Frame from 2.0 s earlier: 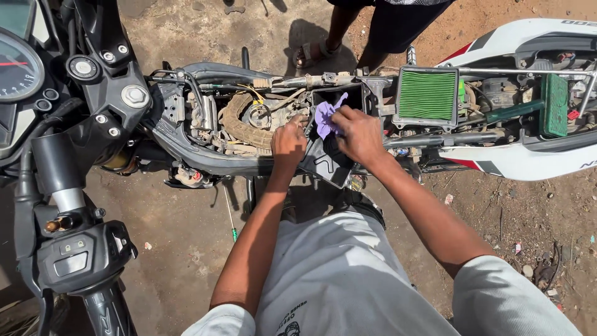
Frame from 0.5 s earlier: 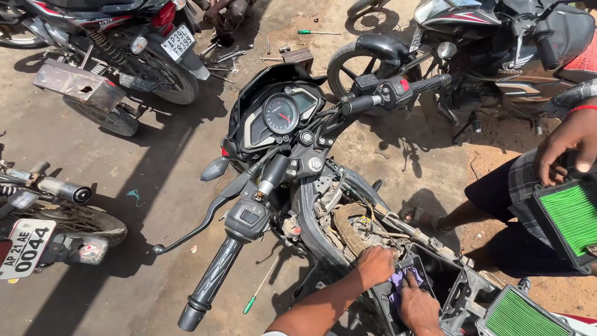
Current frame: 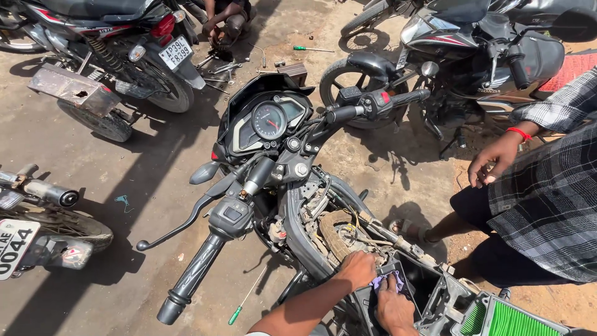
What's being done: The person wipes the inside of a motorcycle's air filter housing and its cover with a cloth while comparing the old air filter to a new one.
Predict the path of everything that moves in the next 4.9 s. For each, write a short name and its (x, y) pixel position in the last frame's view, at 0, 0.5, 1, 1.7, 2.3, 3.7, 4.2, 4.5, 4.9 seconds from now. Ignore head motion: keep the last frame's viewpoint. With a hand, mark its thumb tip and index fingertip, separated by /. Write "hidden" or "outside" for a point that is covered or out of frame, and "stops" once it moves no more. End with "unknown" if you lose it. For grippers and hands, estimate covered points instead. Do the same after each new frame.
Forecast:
purple cloth: (387, 281) (383, 290) (385, 288) (366, 292) (364, 295) (351, 287) (345, 291) (344, 294) (374, 304)
black plastic air filter cover: (384, 299) (380, 299) (382, 301) (375, 304) (373, 304) hidden (372, 300) (377, 301) (376, 303)
left hand: (372, 264)/(377, 260) (371, 264)/(374, 262) (372, 266)/(377, 261) (355, 272)/(361, 266) (352, 274)/(358, 268) unknown
right hand: (380, 310)/(387, 279) (379, 317)/(380, 281) (374, 307)/(392, 276) (358, 313)/(369, 291) (357, 312)/(359, 298) (495, 141)/(492, 142) (507, 135)/(507, 136) (510, 130)/(512, 131) (369, 328)/(371, 321)

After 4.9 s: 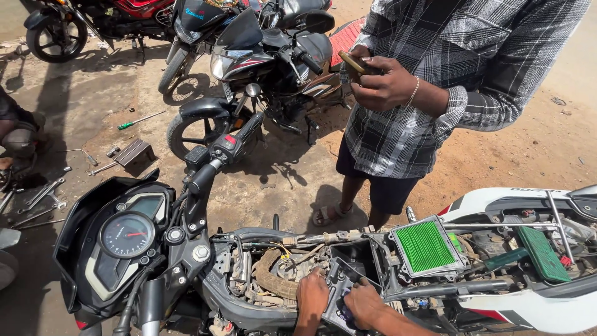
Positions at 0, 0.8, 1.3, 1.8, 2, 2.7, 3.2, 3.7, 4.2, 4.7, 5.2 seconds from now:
purple cloth: (349, 293) (344, 306) (351, 297) (348, 309) (353, 273) (365, 261) (363, 260) (378, 248) (349, 281) (360, 289) (354, 299)
black plastic air filter cover: (349, 292) (355, 282) (361, 277) (356, 281) (352, 277) (344, 279) (347, 282) (346, 283) (347, 278) (355, 281) (360, 279)
left hand: (318, 280)/(319, 267) (324, 271)/(323, 261) (329, 268)/(328, 256) (325, 268)/(324, 258) (331, 250)/(326, 251) (328, 254)/(321, 256) (337, 259)/(326, 253) (334, 265)/(326, 257) (336, 263)/(328, 258) (339, 262)/(333, 257) (340, 262)/(334, 257)
right hand: (360, 316)/(357, 308) (339, 291)/(340, 288) (347, 298)/(343, 293) (353, 305)/(345, 298) (366, 276)/(362, 268) (372, 275)/(372, 264) (371, 274)/(368, 256) (373, 236)/(389, 239) (356, 307)/(358, 293) (377, 303)/(374, 299) (363, 318)/(358, 310)

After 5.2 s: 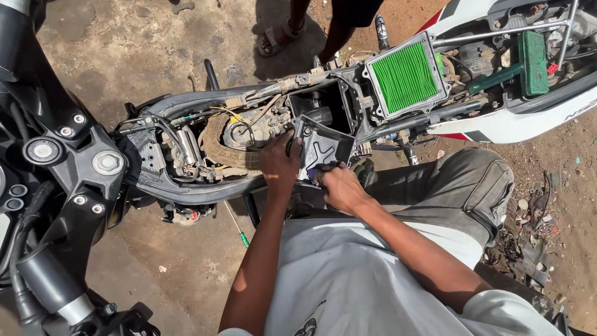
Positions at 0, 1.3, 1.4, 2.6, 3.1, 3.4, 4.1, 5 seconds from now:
purple cloth: (316, 173) (324, 175) (323, 173) (304, 150) (304, 171) (306, 177) (311, 181) hidden
right hand: (327, 190)/(321, 182) (326, 169)/(326, 163) (323, 167)/(322, 160) (307, 150)/(314, 141) (314, 178)/(305, 164) (315, 183)/(306, 178) (307, 179)/(302, 176) (310, 155)/(314, 146)

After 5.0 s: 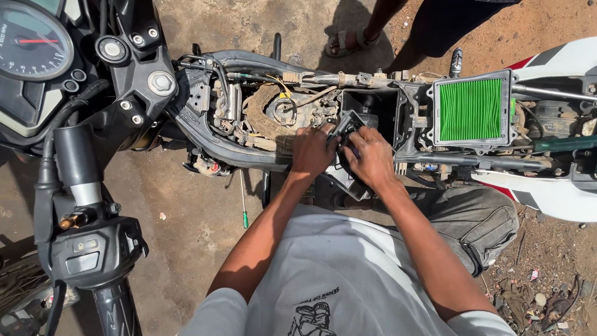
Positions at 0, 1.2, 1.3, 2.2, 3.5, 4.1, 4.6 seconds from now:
purple cloth: hidden (332, 175) (332, 173) (328, 174) (328, 172) (332, 172) (335, 139)
black plastic air filter cover: (351, 156) (351, 152) (350, 151) (350, 153) (349, 151) (340, 161) (356, 150)
left hand: (339, 138)/(330, 129) (334, 139)/(326, 124) (312, 136)/(305, 125) (226, 165)/(192, 162) (272, 170)/(240, 167) (315, 159)/(309, 139) (319, 138)/(320, 130)
right hand: (346, 150)/(353, 143) (329, 172)/(329, 169) (329, 171)/(330, 169) (326, 173)/(327, 167) (328, 171)/(329, 167) (330, 161)/(332, 168) (333, 159)/(337, 134)

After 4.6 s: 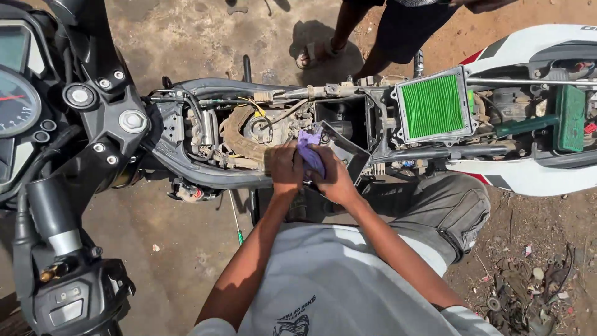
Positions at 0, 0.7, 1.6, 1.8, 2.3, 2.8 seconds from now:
purple cloth: (311, 149) (321, 151) (316, 151) (316, 141) (317, 138) (315, 143)
right hand: (312, 169)/(313, 145) (328, 163)/(326, 143) (314, 150)/(320, 129) (314, 148)/(319, 125) (325, 141)/(323, 121) (314, 146)/(318, 128)

